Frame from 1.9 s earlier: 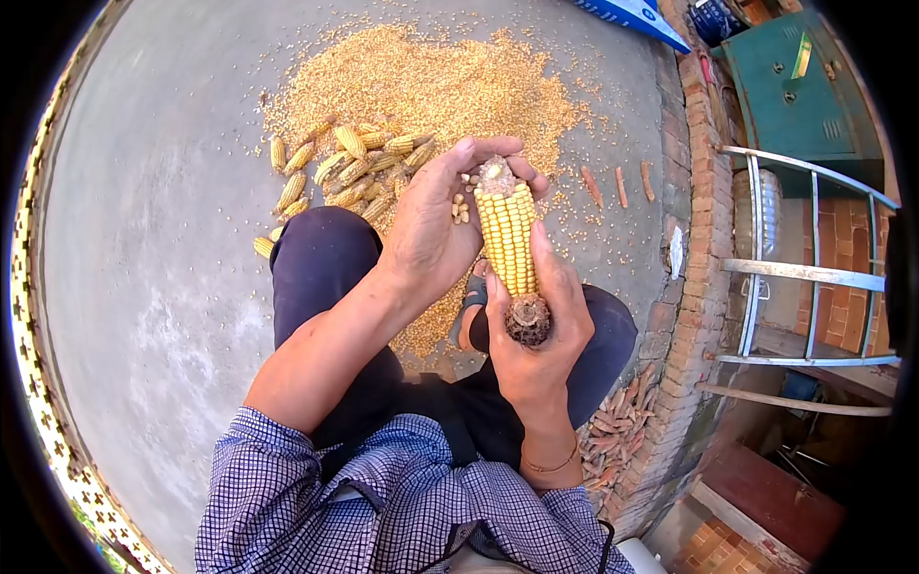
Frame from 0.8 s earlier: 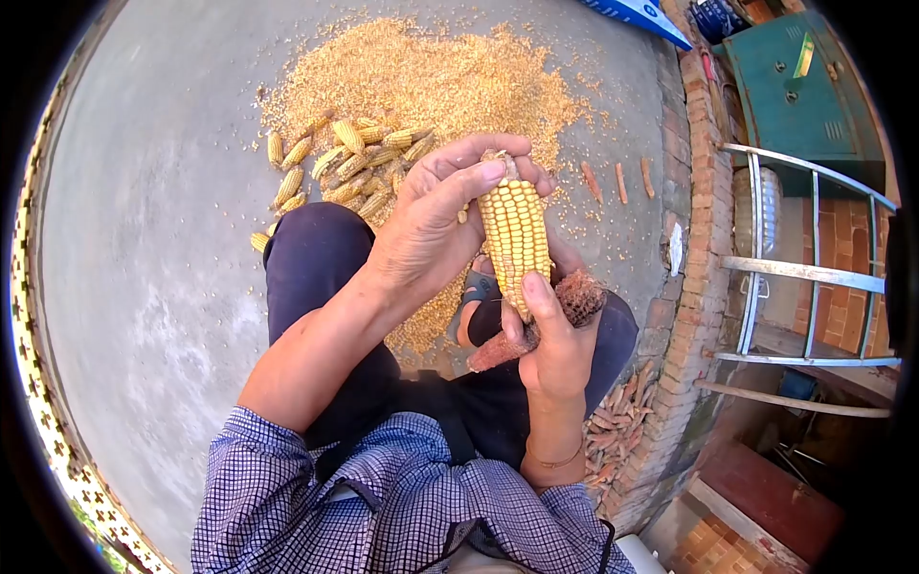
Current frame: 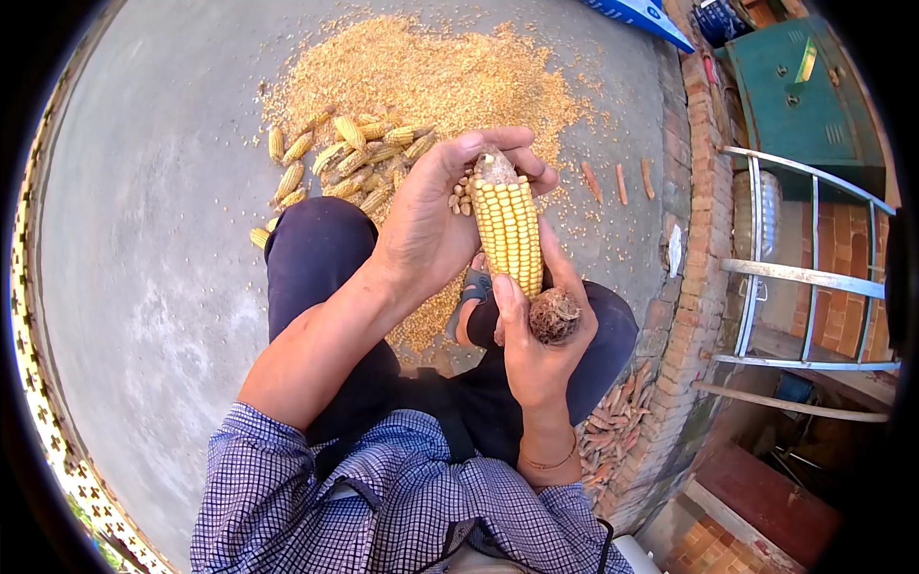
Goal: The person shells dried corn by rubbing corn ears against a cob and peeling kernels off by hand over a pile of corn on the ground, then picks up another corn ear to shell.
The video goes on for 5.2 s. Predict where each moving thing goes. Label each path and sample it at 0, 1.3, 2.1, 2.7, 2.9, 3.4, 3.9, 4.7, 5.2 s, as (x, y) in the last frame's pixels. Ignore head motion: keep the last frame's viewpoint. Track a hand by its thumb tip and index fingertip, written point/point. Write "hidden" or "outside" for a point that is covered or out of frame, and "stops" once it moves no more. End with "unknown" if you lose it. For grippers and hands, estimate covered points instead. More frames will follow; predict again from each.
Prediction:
yellow corn ear: (507, 225) (526, 234) (585, 262) (602, 290) (620, 285) (538, 191) (445, 192) (447, 208) (449, 241)
bare reddish corn cob: (550, 317) (536, 334) (555, 341) (558, 362) (577, 355) (578, 303) (579, 222) (570, 264) (522, 235)
small handful of corn kernels: (461, 197) (470, 197) (385, 138) hidden hidden hidden hidden hidden hidden
left hand: (469, 132)/(529, 137) (498, 146)/(536, 149) (380, 106)/(403, 107) (750, 496)/(763, 463) (758, 331)/(765, 282) (556, 223)/(553, 161) (413, 171)/(478, 153) (463, 271)/(469, 179) (471, 277)/(483, 200)
right hand: (498, 283)/(539, 226) (564, 255)/(519, 229) (595, 281)/(570, 265) (608, 312)/(582, 287) (616, 311)/(608, 281) (535, 259)/(612, 217) (592, 157)/(595, 123) (506, 224)/(560, 126) (485, 178)/(500, 173)

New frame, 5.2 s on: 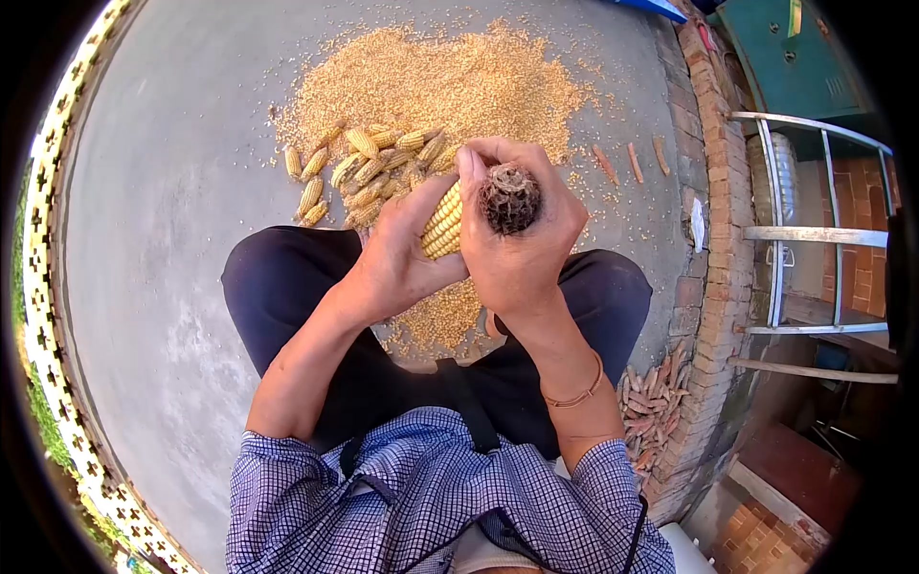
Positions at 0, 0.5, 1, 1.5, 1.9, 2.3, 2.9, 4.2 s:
yellow corn ear: (447, 220) (456, 218) (445, 229) (465, 214) (462, 172) (467, 200) (486, 206) (475, 229)
bare reddish corn cob: (510, 204) (545, 209) (515, 221) (561, 201) (479, 209) (552, 202) (550, 170) (511, 177)
left hand: (474, 253)/(477, 180) (424, 176)/(491, 198) (425, 173)/(482, 206) (437, 161)/(510, 203) (467, 185)/(485, 185) (444, 155)/(487, 180) (468, 168)/(504, 189) (481, 164)/(506, 179)
right hand: (468, 156)/(480, 150) (533, 135)/(507, 124) (449, 196)/(468, 149) (565, 123)/(547, 116) (453, 181)/(471, 146) (544, 130)/(535, 116) (510, 136)/(507, 134) (480, 159)/(502, 148)

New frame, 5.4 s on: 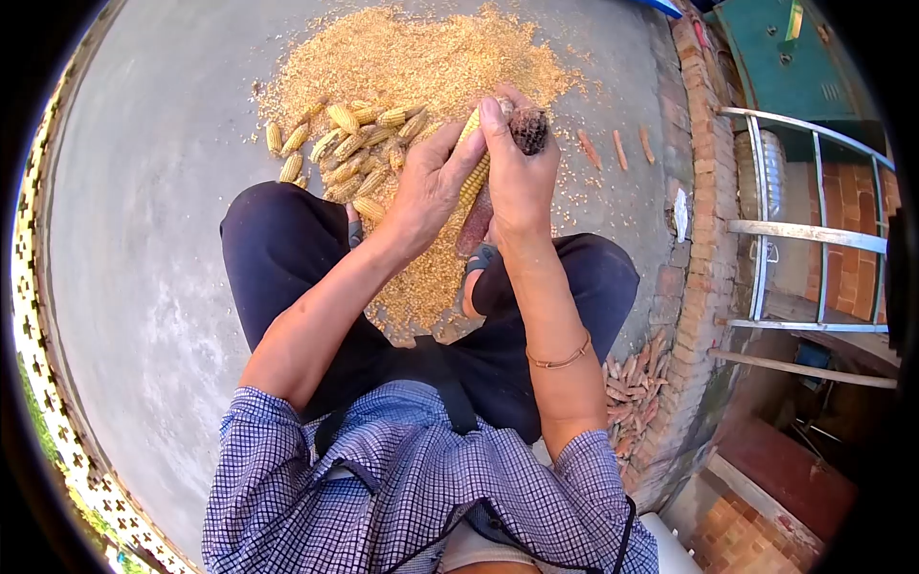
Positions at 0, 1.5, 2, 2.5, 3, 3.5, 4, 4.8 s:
yellow corn ear: (474, 151) (482, 165) (475, 120) (496, 161) (501, 150) (486, 153) (475, 145) (481, 162)
bare reddish corn cob: (501, 172) (535, 136) (498, 144) (553, 131) (539, 164) (528, 163) (534, 154) (549, 143)
left hand: (473, 127)/(488, 130) (489, 141)/(498, 151) (471, 117)/(488, 126) (490, 141)/(515, 141) (501, 165)/(496, 138) (495, 170)/(488, 164) (450, 121)/(498, 151) (491, 167)/(493, 165)
right hand: (492, 102)/(498, 96) (499, 96)/(498, 112) (463, 107)/(492, 94) (532, 88)/(525, 108) (561, 90)/(543, 98) (518, 103)/(513, 112) (538, 92)/(521, 96) (515, 104)/(515, 108)

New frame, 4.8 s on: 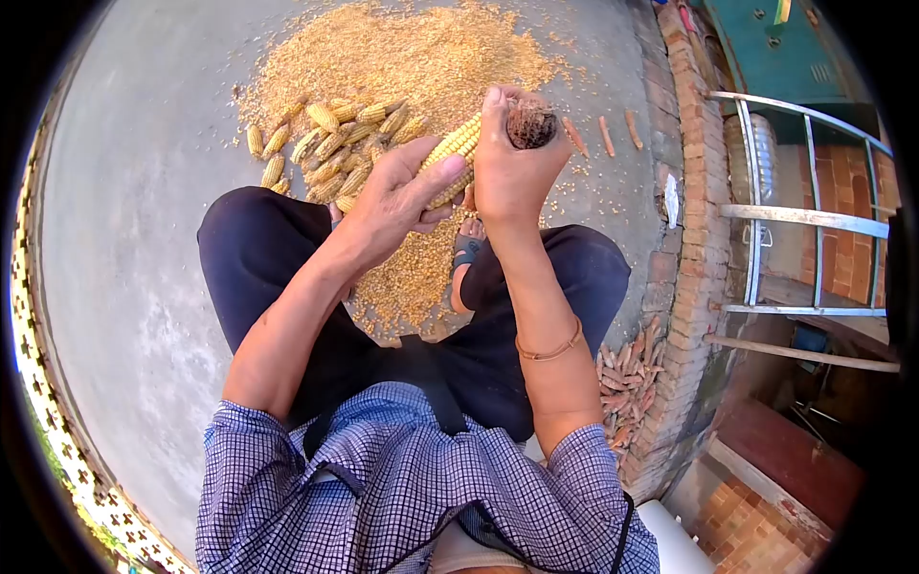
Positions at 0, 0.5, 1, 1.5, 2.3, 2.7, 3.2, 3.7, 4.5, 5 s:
yellow corn ear: (454, 156) (447, 136) (454, 159) (423, 185) (450, 169) (463, 161) (426, 187) (465, 148) (449, 147) (446, 162)
bare reddish corn cob: (526, 132) (501, 155) (529, 123) (452, 162) (444, 151) (537, 169) (455, 147) (528, 167) (489, 165) (506, 128)
left hand: (463, 162)/(467, 158) (461, 171)/(456, 149) (473, 196)/(457, 162) (459, 196)/(449, 173) (451, 199)/(446, 177) (475, 192)/(463, 169) (460, 199)/(448, 181) (469, 196)/(471, 169) (455, 187)/(437, 134) (467, 204)/(454, 147)
right hand: (488, 93)/(488, 97) (490, 88)/(487, 76) (486, 84)/(487, 101) (407, 156)/(442, 131) (398, 155)/(438, 141) (519, 83)/(507, 101) (419, 149)/(456, 148) (519, 96)/(510, 91) (453, 122)/(482, 84) (465, 96)/(479, 95)

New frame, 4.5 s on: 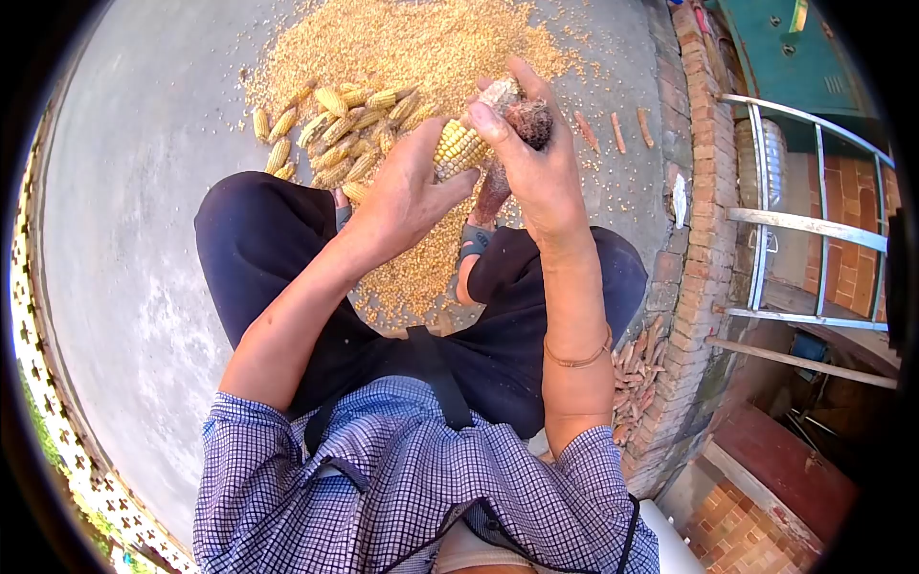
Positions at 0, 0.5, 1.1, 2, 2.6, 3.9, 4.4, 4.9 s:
yellow corn ear: (468, 133) (464, 149) (471, 112) (462, 137) (477, 115) (471, 144) (471, 148) (472, 152)
bare reddish corn cob: (510, 154) (528, 118) (495, 161) (499, 157) (496, 146) (524, 179) (483, 131) (530, 180)
left hand: (472, 175)/(455, 120) (485, 194)/(472, 134) (467, 126)/(459, 99) (444, 107)/(473, 123) (451, 108)/(475, 138) (452, 118)/(492, 128) (458, 121)/(488, 147) (460, 124)/(496, 136)
right hand: (476, 107)/(504, 71) (487, 82)/(501, 82) (466, 95)/(482, 77) (456, 119)/(501, 59) (439, 122)/(485, 69) (526, 89)/(523, 72) (453, 113)/(472, 98) (539, 90)/(522, 82)

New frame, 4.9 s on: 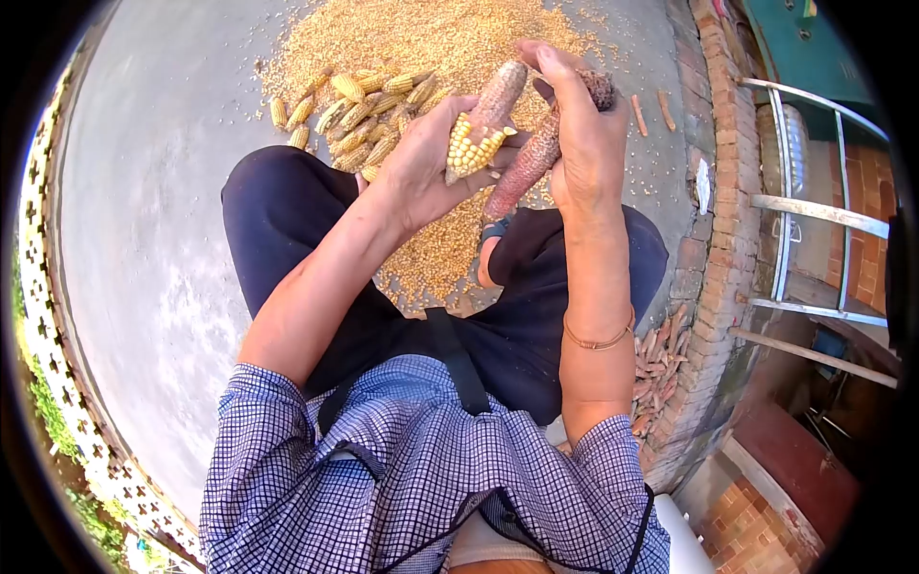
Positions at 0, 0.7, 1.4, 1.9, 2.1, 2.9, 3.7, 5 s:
yellow corn ear: (484, 125) (482, 120) (480, 146) (498, 131) (500, 132) (507, 131) (497, 136) (496, 138)
bare reddish corn cob: (543, 149) (533, 139) (513, 144) (554, 151) (559, 154) (555, 152) (559, 134) (560, 126)
left hand: (471, 97)/(508, 109) (466, 86)/(507, 98) (476, 98)/(505, 103) (476, 93)/(518, 104) (477, 87)/(529, 121) (492, 98)/(524, 132) (482, 93)/(512, 138) (480, 100)/(505, 140)
right hand: (547, 58)/(529, 52) (504, 63)/(504, 58) (469, 76)/(483, 59) (520, 78)/(522, 65) (527, 76)/(531, 75) (532, 69)/(535, 74) (517, 75)/(525, 78) (516, 79)/(526, 78)

